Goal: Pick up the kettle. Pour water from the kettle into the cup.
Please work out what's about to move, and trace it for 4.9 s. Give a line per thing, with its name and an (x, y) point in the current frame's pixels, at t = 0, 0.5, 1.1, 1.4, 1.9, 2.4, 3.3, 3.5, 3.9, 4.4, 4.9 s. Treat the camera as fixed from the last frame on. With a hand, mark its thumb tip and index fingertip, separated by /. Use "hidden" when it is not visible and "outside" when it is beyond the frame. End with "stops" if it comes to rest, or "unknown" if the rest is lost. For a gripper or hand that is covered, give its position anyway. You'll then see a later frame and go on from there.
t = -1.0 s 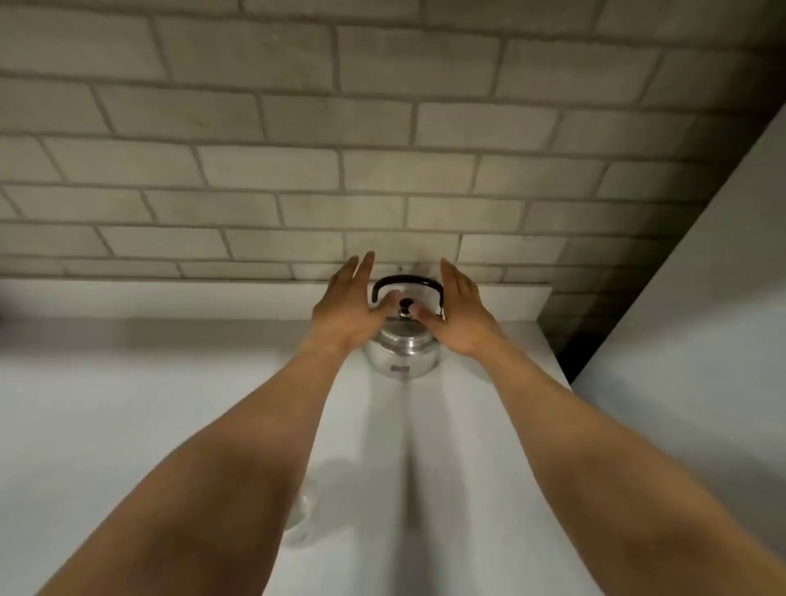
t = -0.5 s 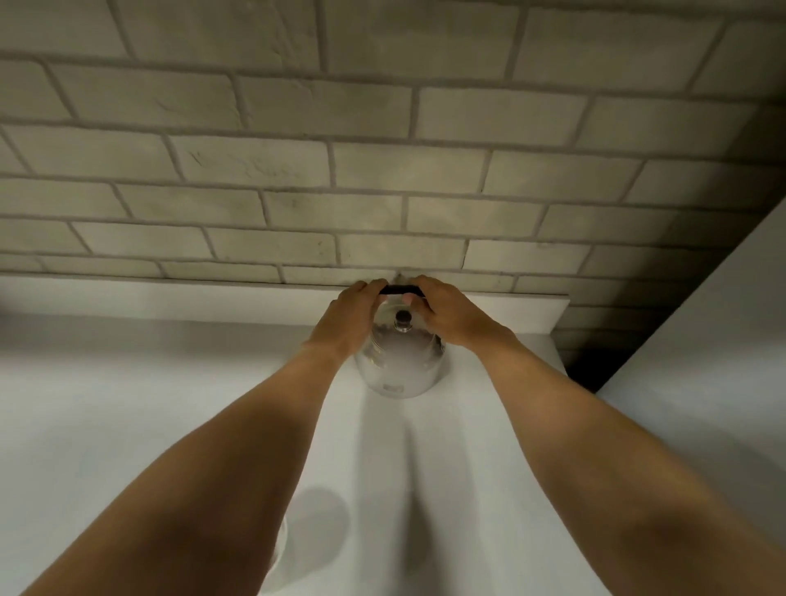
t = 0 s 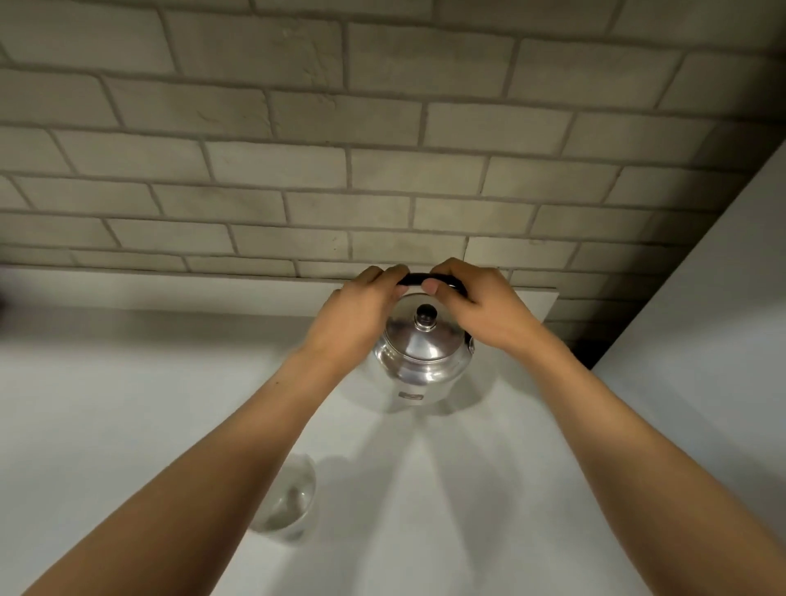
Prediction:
silver kettle with black handle: (422, 348) (446, 456) (449, 507) (442, 516) (425, 513) (429, 504) (434, 501) (435, 500) (435, 498) (430, 494) (427, 490)
left hand: (401, 287)/(404, 273) (437, 487)/(421, 424) (447, 554)/(420, 477) (437, 557)/(405, 478) (396, 542)/(370, 467) (393, 530)/(363, 459) (393, 528)/(360, 454) (395, 528)/(361, 455) (392, 528)/(359, 455) (388, 526)/(354, 453) (385, 524)/(351, 454)
right hand: (428, 279)/(426, 285) (440, 372)/(438, 373) (428, 426)/(425, 430) (388, 430)/(384, 418) (310, 438)/(320, 421) (281, 442)/(300, 424) (262, 441)/(292, 427) (262, 440)/(298, 426) (261, 444)/(296, 426) (253, 446)/(292, 427) (252, 442)/(288, 421)

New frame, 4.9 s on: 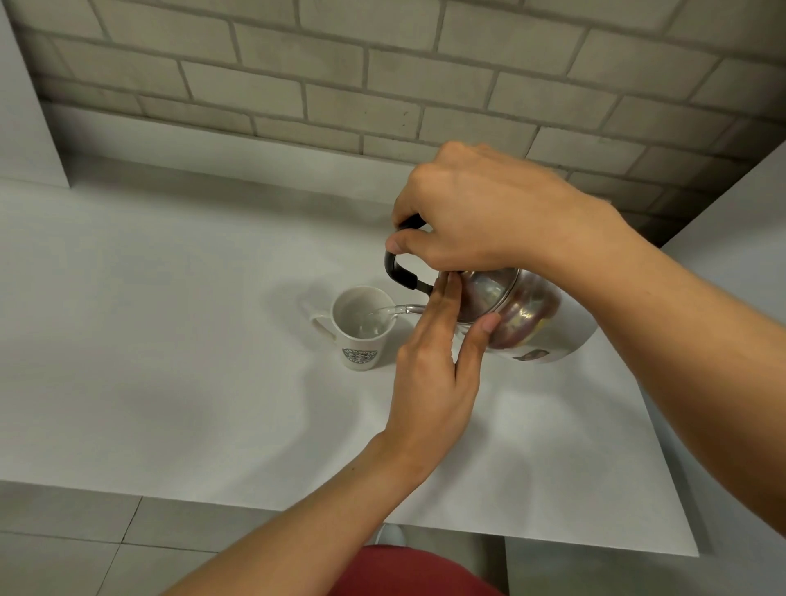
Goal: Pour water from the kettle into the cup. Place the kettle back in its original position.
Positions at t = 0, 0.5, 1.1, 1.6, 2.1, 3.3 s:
silver kettle with black handle: (516, 300) (511, 297) (502, 300) (495, 319) (511, 323) (456, 219)
left hand: (486, 312)/(455, 266) (480, 308)/(450, 264) (471, 313)/(443, 264) (452, 307)/(453, 303) (487, 256)/(499, 229) (442, 170)/(450, 160)
right hand: (388, 231)/(407, 229) (383, 232)/(409, 224) (382, 230)/(405, 231) (468, 235)/(465, 235) (530, 249)/(520, 241) (503, 203)/(494, 190)

